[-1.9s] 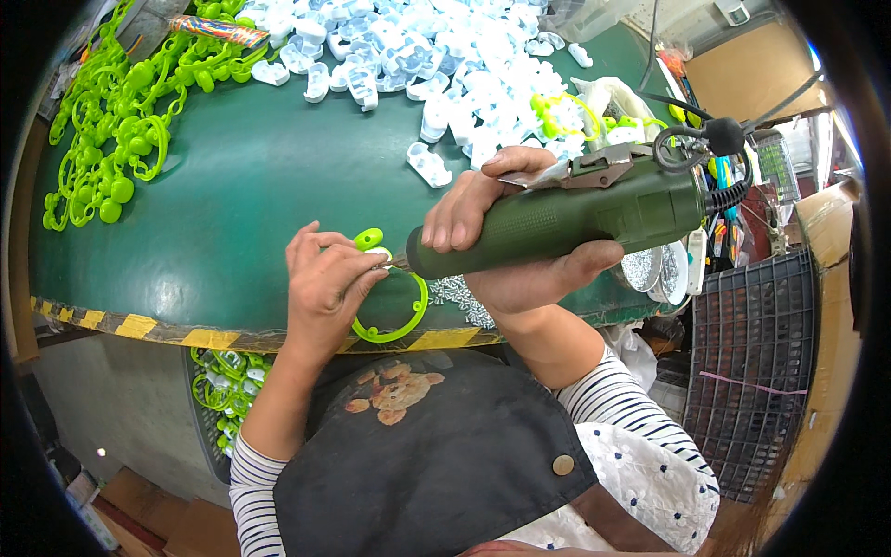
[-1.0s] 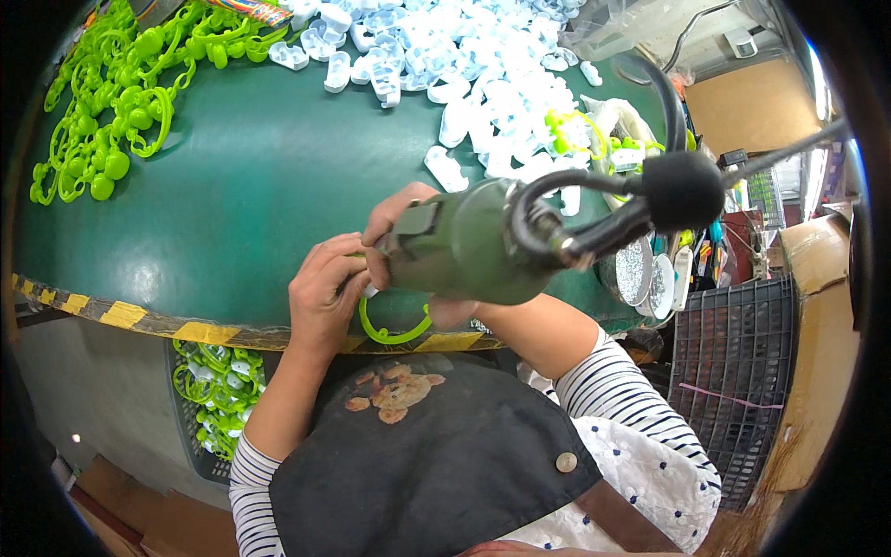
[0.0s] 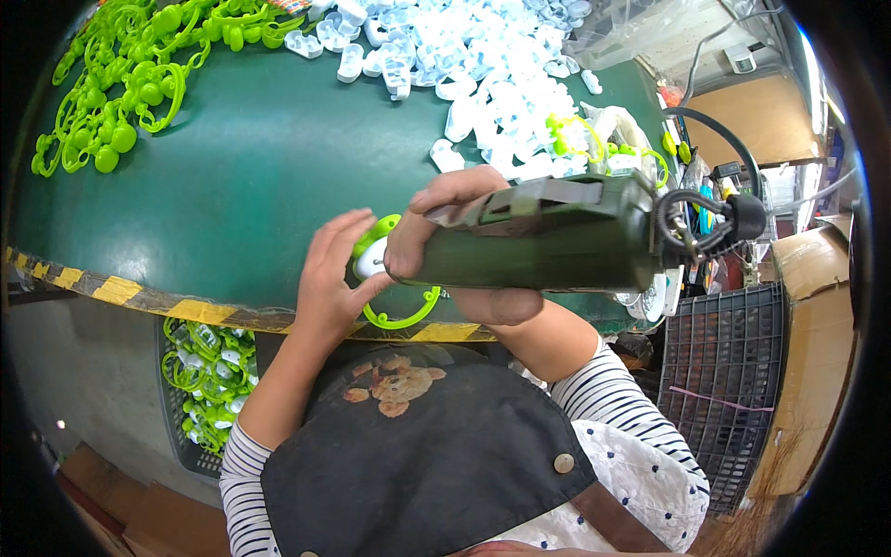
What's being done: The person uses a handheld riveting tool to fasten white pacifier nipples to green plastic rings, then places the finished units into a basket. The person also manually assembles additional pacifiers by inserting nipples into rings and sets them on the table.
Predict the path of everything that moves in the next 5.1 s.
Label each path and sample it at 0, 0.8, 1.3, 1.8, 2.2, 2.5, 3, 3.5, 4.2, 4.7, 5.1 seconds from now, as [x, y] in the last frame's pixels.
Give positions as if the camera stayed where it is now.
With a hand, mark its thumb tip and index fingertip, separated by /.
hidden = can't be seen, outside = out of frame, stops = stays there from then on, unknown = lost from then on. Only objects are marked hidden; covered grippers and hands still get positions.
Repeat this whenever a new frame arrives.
dark green electric screwdriver: [536, 240] [582, 195] [593, 196] [580, 219] [490, 238] [494, 215] [570, 183] [607, 211] [572, 217] [507, 217] [439, 216]
assembled green and white ring toy: [393, 276] [388, 278] [401, 285] [399, 285] [392, 295] [395, 288] [393, 286] [406, 293] [390, 284] stops
left hand: [385, 275]/[375, 226] [384, 272]/[372, 223] [405, 251]/[410, 225] [414, 268]/[396, 227] [401, 275]/[390, 235] [402, 275]/[392, 231] [408, 277]/[396, 232] [426, 252]/[427, 241] [377, 253]/[375, 246] [360, 250]/[357, 223] [360, 254]/[352, 246]
right hand: [532, 324]/[413, 197] [598, 229]/[504, 139] [637, 235]/[524, 146] [600, 278]/[468, 161] [432, 301]/[393, 206] [450, 273]/[406, 174] [567, 209]/[507, 153] [649, 253]/[534, 157] [612, 278]/[453, 160] [462, 287]/[396, 173] [386, 297]/[355, 197]

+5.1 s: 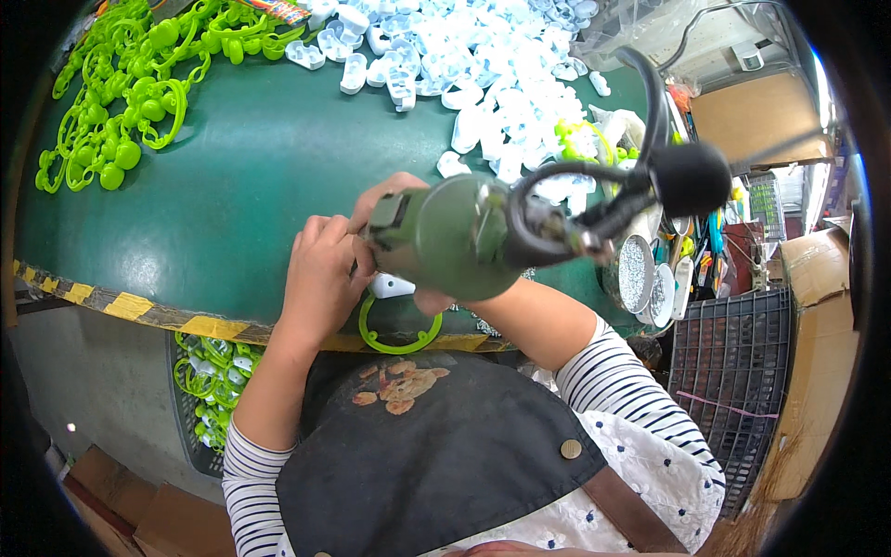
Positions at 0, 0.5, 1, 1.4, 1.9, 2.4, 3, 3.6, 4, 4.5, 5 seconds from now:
dark green electric screwdriver: [445, 240] [634, 217] [643, 210] [648, 207] stops
assembled green and white ring toy: [397, 298] [382, 270] [230, 358] [217, 404] hidden hidden hidden hidden hidden hidden hidden
left hand: [369, 266]/[360, 260] [349, 234]/[347, 233] [206, 321]/[210, 327] [223, 408]/[215, 403] [291, 402]/[258, 391] [255, 439]/[247, 459] [245, 386]/[214, 377] [222, 437]/[212, 459] [320, 422]/[307, 421] [233, 406]/[216, 410] [186, 453]/[180, 453]
right hand: [394, 318]/[361, 216] [681, 234]/[607, 159] [652, 197]/[627, 193] [612, 171]/[653, 160] [301, 368]/[261, 351] [303, 376]/[269, 349] stops

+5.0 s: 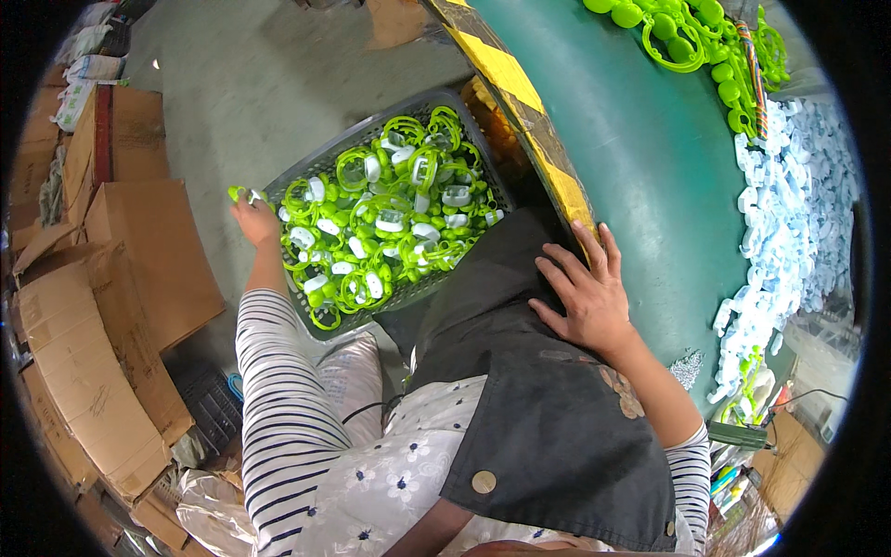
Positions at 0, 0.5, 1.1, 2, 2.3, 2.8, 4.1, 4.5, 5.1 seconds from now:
assembled green and white ring toy: [248, 196] [271, 225] [274, 222] [274, 222] [274, 222] hidden hidden hidden hidden
green plastic ring with two knobs: hidden hidden hidden hidden hidden hidden [646, 32] [741, 214] [653, 290]
left hand: [257, 199]/[250, 191] [304, 236]/[283, 227] [389, 217]/[388, 194] [341, 264]/[332, 249] [335, 308]/[320, 294] [387, 57]/[379, 28] [640, 30]/[641, 19] [722, 186]/[720, 181] [655, 286]/[650, 277]

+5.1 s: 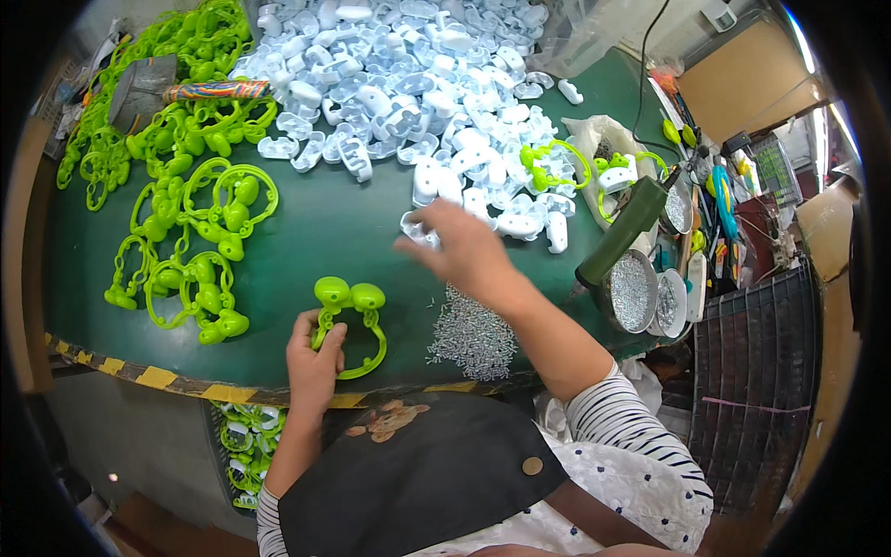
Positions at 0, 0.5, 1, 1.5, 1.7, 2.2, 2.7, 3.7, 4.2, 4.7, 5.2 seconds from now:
green plastic ring with two knobs: [349, 323] [338, 323] [337, 322] [337, 324] [330, 322] [313, 314] [314, 260] [344, 289] [325, 317] [319, 319] [227, 373]
white plastic shell with holes: hidden hidden [326, 213] [290, 225] [301, 228] [337, 210] [335, 221] [350, 226] [350, 226] [310, 306] [221, 367]
white plastic shell: hidden hidden hidden hidden hidden hidden hidden [346, 264] [312, 304] hidden hidden
left hand: [340, 325]/[337, 320] [302, 324]/[311, 317] [304, 327]/[312, 318] [307, 329]/[317, 319] [299, 326]/[312, 317] [279, 315]/[295, 308] [285, 263]/[303, 238] [317, 286]/[331, 272] [298, 309]/[304, 297] [282, 308]/[301, 293] [197, 380]/[199, 357]
right hand: [400, 264]/[412, 226] [423, 180]/[425, 154] [366, 203]/[369, 177] [305, 243]/[290, 213] [324, 233]/[297, 209] [352, 224]/[337, 199] [350, 230]/[335, 207] [344, 284]/[340, 260] [355, 258]/[340, 239] [338, 314]/[309, 287] [296, 360]/[271, 306]

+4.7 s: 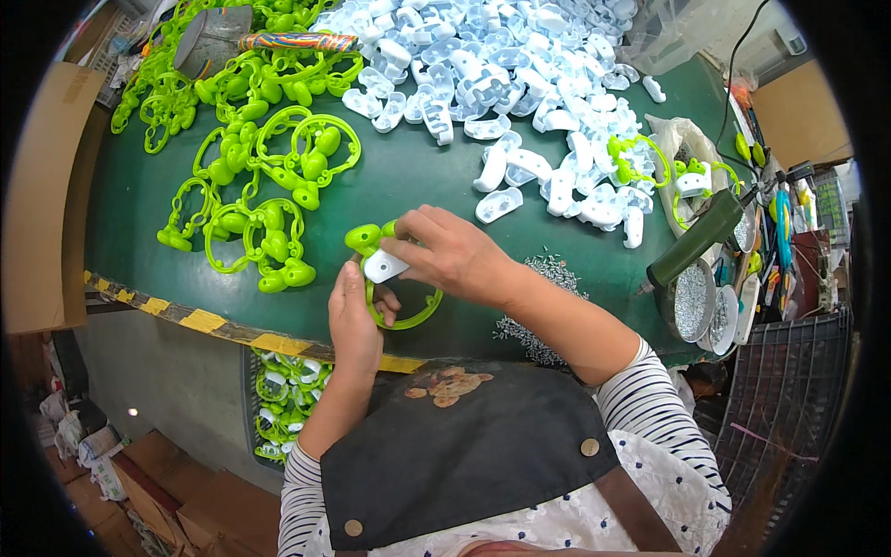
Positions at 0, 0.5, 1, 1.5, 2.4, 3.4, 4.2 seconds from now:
green plastic ring with two knobs: [394, 278] [285, 322] [207, 309] stops
green plastic ring with two knobs: [280, 246] [280, 246] [281, 247] [436, 191] [389, 273] [424, 261] [422, 268]
white plastic shell with holes: [386, 265] [277, 317] [199, 299] stops
white plastic shell: hidden hidden hidden hidden [459, 153] [427, 240] [426, 248]
left hand: [352, 263]/[373, 251] [248, 328]/[253, 304] [181, 309]/[173, 312] [337, 236]/[325, 214] [357, 267]/[353, 248] [378, 256]/[392, 247] [384, 264]/[398, 251]
right hand: [411, 276]/[387, 245] [362, 318]/[343, 260] [283, 252]/[275, 232] [402, 231]/[415, 202] [465, 172]/[463, 146] [422, 263]/[428, 230] [426, 256]/[433, 234]

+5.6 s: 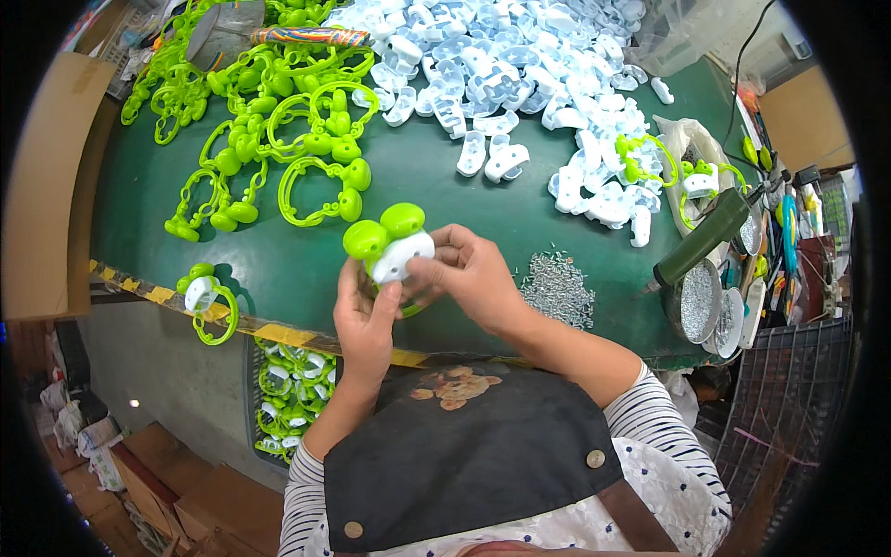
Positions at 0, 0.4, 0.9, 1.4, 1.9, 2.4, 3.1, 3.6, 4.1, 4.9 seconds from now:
green plastic ring with two knobs: [393, 260] [334, 287] [275, 279] stops
green plastic ring with two knobs: [324, 191] [324, 191] [338, 212] [416, 280] [420, 236] [442, 238] [397, 249] [406, 237] [420, 229] [383, 236]
white plastic shell with holes: [402, 258] [329, 278] [266, 266] stops
white plastic shell: [472, 153] [472, 153] [472, 153] [445, 184] [421, 213] [445, 212] [399, 229] [407, 221] hidden hidden
white plastic shell with holes: [507, 160] [507, 160] [507, 160] [507, 160] [507, 160] [507, 160] [498, 146] [491, 135] [421, 221] [368, 223]
left hand: [388, 280]/[365, 246] [312, 283]/[298, 263] [264, 268]/[245, 248] [393, 257]/[397, 253] [374, 233]/[385, 227] [400, 233]/[416, 230] [371, 242]/[376, 230] [373, 234]/[384, 225] [396, 241]/[390, 214] [350, 243]/[325, 223]
right hand: [408, 270]/[416, 244] [381, 278]/[383, 229] [386, 235]/[370, 225] [472, 160]/[454, 150] [426, 200]/[427, 171] [429, 214]/[461, 183] [464, 185]/[457, 165] [493, 171]/[487, 125] [423, 237]/[433, 199] [375, 213]/[386, 185]

